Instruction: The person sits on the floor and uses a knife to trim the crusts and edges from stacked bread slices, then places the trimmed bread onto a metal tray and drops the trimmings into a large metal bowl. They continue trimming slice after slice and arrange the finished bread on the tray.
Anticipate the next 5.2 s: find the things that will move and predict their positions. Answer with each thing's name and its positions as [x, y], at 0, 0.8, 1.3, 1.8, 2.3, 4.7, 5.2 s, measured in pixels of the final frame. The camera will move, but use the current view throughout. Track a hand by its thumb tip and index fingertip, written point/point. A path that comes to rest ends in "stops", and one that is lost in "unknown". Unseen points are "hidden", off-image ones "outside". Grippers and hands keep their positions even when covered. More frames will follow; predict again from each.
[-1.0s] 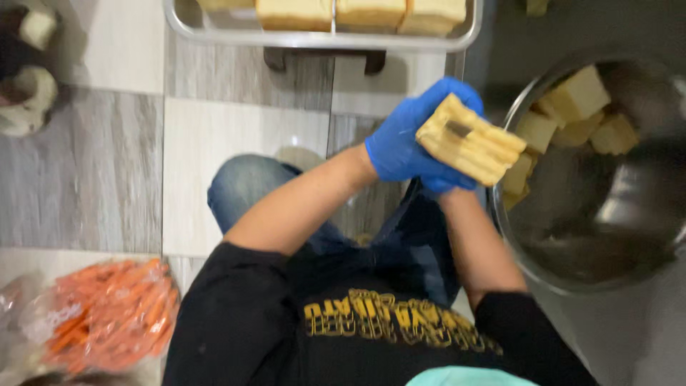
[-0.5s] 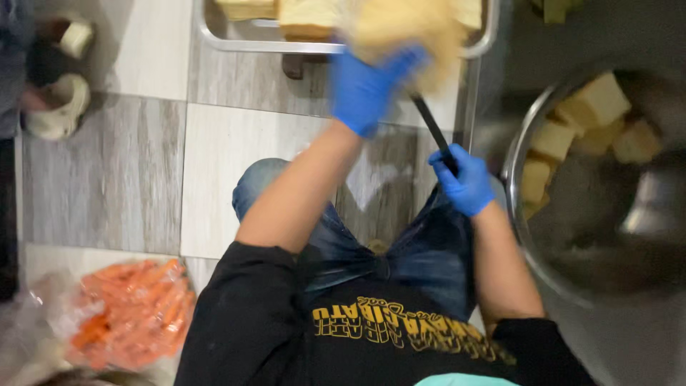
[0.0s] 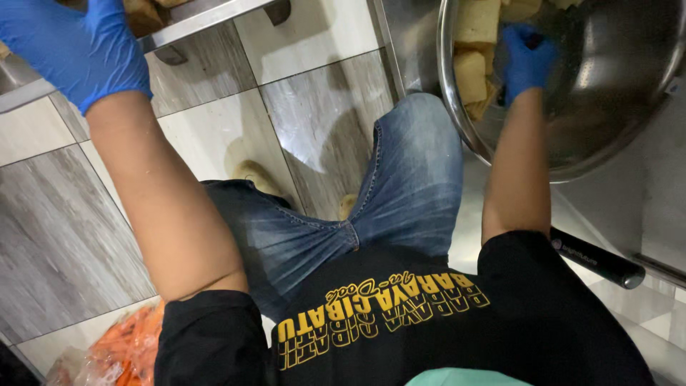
long black-handled knife: [418, 47] [562, 35] outside [335, 59] [330, 66] [496, 30] [518, 32]
stack of bread slices: [477, 21] [520, 31] [346, 57] [280, 46] [265, 50] hidden hidden
stack of bread slices: [469, 77] [469, 77] [469, 77] [469, 77] [469, 77] [469, 77] [487, 71]
left hand: outside [409, 122]/[400, 89] [308, 65]/outside [229, 71]/outside [259, 84]/outside [364, 34]/outside [416, 148]/[432, 121]
right hand: [507, 15]/[511, 16] [544, 52]/[519, 53] [430, 110]/[421, 92] [375, 155]/[367, 143] [380, 151]/[371, 140] [468, 73]/[487, 49] [475, 92]/[498, 66]

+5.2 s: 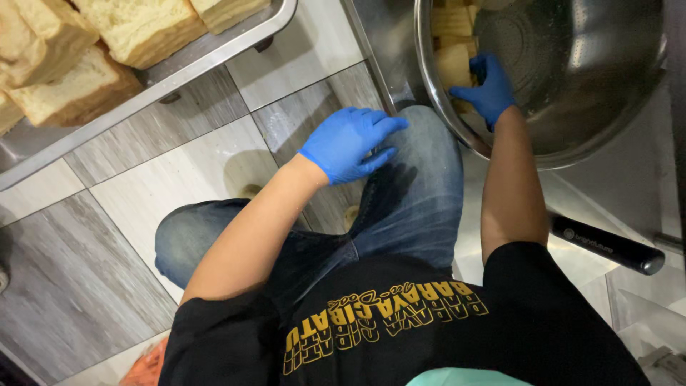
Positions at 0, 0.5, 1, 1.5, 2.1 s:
long black-handled knife: [478, 25] [502, 25] [535, 25] [460, 47] [365, 75]
stack of bread slices: [454, 68] [478, 71] [447, 65] [362, 74] [333, 68]
left hand: [390, 153]/[401, 125] [395, 138]/[391, 106] [407, 140]/[406, 73] [340, 78]/[358, 33] [311, 90]/[317, 8]
right hand: [450, 87]/[469, 59] [473, 92]/[509, 68] [450, 99]/[449, 56] [421, 115]/[432, 73] [387, 157]/[385, 151]

